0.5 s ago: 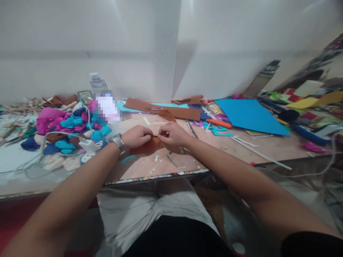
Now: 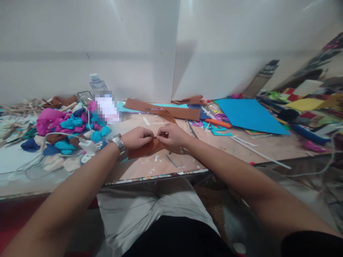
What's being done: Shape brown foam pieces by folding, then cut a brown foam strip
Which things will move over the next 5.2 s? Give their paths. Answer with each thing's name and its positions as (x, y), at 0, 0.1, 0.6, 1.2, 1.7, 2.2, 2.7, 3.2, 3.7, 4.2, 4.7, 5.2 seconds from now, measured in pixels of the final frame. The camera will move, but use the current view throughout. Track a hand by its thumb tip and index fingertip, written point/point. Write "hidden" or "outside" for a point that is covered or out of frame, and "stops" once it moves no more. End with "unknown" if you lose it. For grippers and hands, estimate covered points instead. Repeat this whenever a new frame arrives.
brown foam piece: (146, 148) (146, 148) (145, 151) (145, 150) (153, 146) (147, 153) (145, 149) (146, 148) (146, 147) (150, 144) (152, 143) (154, 143)
left hand: (151, 139)/(152, 143) (150, 138)/(152, 142) (153, 143)/(154, 145) (146, 141)/(152, 144) (145, 143)/(147, 145) (157, 144)/(152, 147) (158, 137)/(154, 143) stops
right hand: (159, 137)/(159, 140) (159, 137)/(159, 139) (157, 139)/(157, 139) (160, 138)/(158, 139) (168, 132)/(166, 132) (160, 137)/(158, 138) (158, 138)/(156, 138) (158, 137)/(157, 138) (158, 135)/(158, 136) (158, 135)/(159, 137) (157, 136)/(159, 139) (162, 132)/(158, 135)

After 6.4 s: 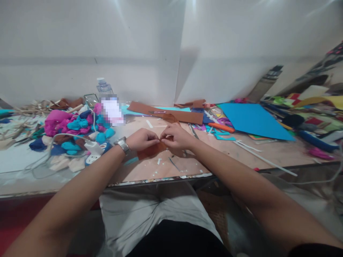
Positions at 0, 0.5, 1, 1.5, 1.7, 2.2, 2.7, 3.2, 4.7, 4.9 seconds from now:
left hand: (160, 141)/(158, 145) (160, 141)/(157, 145) (158, 140)/(157, 144) (161, 138)/(158, 144) (161, 138)/(158, 144) (160, 138)/(156, 144) (158, 140)/(158, 144) (159, 139)/(158, 142) (161, 134)/(157, 138) (161, 136)/(157, 139)

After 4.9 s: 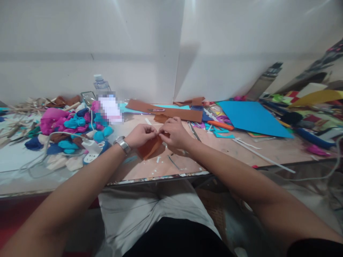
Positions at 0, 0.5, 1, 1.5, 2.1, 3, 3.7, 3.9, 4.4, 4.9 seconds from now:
left hand: (160, 134)/(156, 137) (158, 136)/(158, 138) (158, 135)/(158, 136) (159, 137)/(157, 140) (159, 140)/(156, 143) (158, 140)/(154, 146) (160, 139)/(158, 144) stops

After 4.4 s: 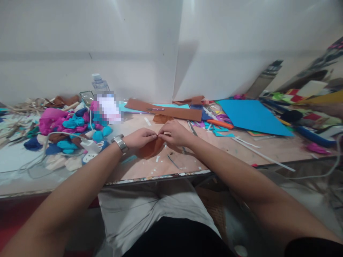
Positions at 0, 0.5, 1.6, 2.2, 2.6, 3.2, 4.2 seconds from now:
left hand: (160, 137)/(156, 144) (159, 139)/(158, 143) (160, 137)/(155, 142) (155, 137)/(157, 140) (157, 135)/(156, 140) (151, 137)/(155, 139) (154, 138)/(154, 141)

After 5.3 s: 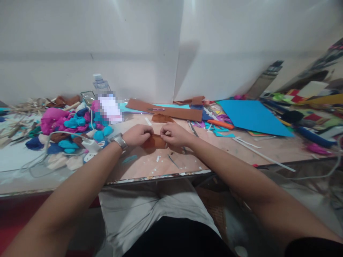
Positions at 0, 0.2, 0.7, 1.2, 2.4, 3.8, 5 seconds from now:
left hand: (149, 135)/(153, 137) (154, 136)/(155, 137) (155, 129)/(155, 128) (146, 126)/(149, 128) (159, 140)/(156, 143) (157, 136)/(156, 141) (158, 133)/(157, 136)

